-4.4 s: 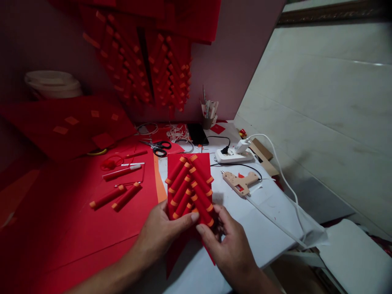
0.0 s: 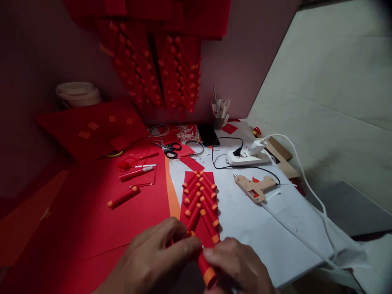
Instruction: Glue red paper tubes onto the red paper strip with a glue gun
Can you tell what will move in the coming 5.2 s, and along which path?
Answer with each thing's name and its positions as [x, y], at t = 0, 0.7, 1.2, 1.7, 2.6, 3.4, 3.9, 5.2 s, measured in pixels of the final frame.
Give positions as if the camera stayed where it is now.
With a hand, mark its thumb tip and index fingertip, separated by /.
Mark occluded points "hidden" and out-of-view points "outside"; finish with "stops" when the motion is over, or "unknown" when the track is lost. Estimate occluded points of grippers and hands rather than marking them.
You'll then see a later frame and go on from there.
red paper tube with orange ends: [204, 265] [197, 235] [193, 232] stops
red paper tube with orange ends: [124, 197] [124, 197] [124, 197] [124, 197] [124, 197] [141, 207] [199, 251] [209, 239]
left hand: [187, 250]/[193, 248] [194, 255]/[199, 245] [185, 250]/[185, 251] [182, 252]/[184, 245] [120, 188]/[115, 184] [148, 214]/[144, 208] [206, 259]/[201, 258] [177, 273]/[196, 244]
right hand: [206, 286]/[209, 247] [203, 264]/[192, 252] [199, 260]/[190, 241] [199, 259]/[189, 237] [199, 262]/[191, 240] [221, 249]/[215, 231] [208, 278]/[203, 251] [213, 243]/[206, 225]

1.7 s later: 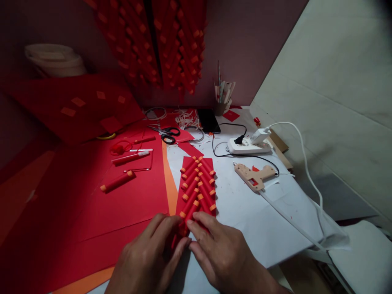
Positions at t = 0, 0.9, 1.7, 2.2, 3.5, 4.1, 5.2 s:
red paper tube with orange ends: [118, 181] [118, 181] [135, 193] [196, 237] [207, 225] stops
left hand: [178, 237]/[181, 230] [111, 172]/[105, 168] [143, 200]/[138, 193] [204, 245]/[198, 242] [173, 256]/[193, 230] [178, 252]/[194, 229] [177, 243]/[177, 222]
right hand: [196, 243]/[186, 222] [196, 246]/[188, 225] [218, 234]/[214, 218] [205, 261]/[200, 237] [210, 228]/[203, 212] [210, 237]/[205, 214] [209, 233]/[210, 208]

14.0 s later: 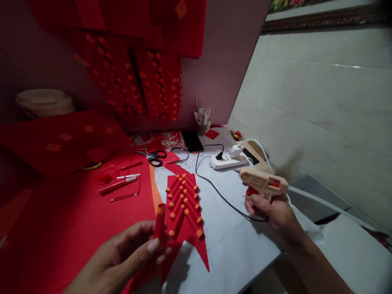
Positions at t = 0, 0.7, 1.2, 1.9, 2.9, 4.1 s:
red paper tube with orange ends: [159, 229] [183, 226] [182, 227] [182, 227] stops
beige hot glue gun: [263, 184] [221, 212] [217, 213] [218, 213] [217, 216] [230, 204]
left hand: [160, 240]/[162, 232] [185, 232]/[183, 239] [183, 232]/[183, 241] [185, 233]/[184, 244] [185, 233]/[183, 246] [181, 236]/[181, 243]
right hand: [249, 195]/[243, 195] [213, 230]/[206, 231] [210, 231]/[206, 232] [210, 233]/[202, 225] [208, 237]/[198, 224] [221, 214]/[220, 204]

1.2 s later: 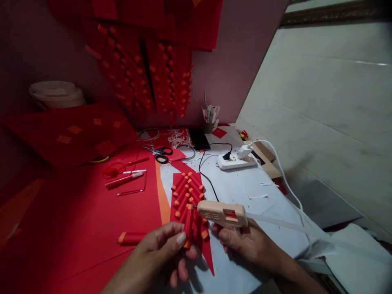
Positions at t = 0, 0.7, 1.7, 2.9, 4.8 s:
red paper tube with orange ends: [188, 226] [188, 227] [188, 227] [186, 229] [183, 237]
beige hot glue gun: [224, 215] [225, 215] [224, 218] [238, 206] [241, 198]
left hand: [190, 232]/[189, 241] [193, 235]/[189, 244] [192, 234]/[189, 246] [188, 236]/[187, 243] [179, 265]/[176, 250]
right hand: [216, 233]/[211, 233] [217, 235]/[208, 225] [215, 239]/[204, 224] [228, 216]/[227, 206] [203, 249]/[195, 230]

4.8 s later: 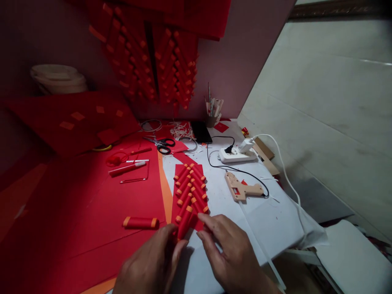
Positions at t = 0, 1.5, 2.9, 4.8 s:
red paper tube with orange ends: [184, 223] [185, 219] [185, 220] [188, 215]
left hand: [180, 247]/[177, 234] [181, 236]/[177, 238] [174, 244]/[182, 230] [160, 246]/[189, 219]
right hand: [204, 233]/[197, 216] [199, 237]/[189, 212] [200, 237]/[188, 214] [205, 230]/[198, 208]

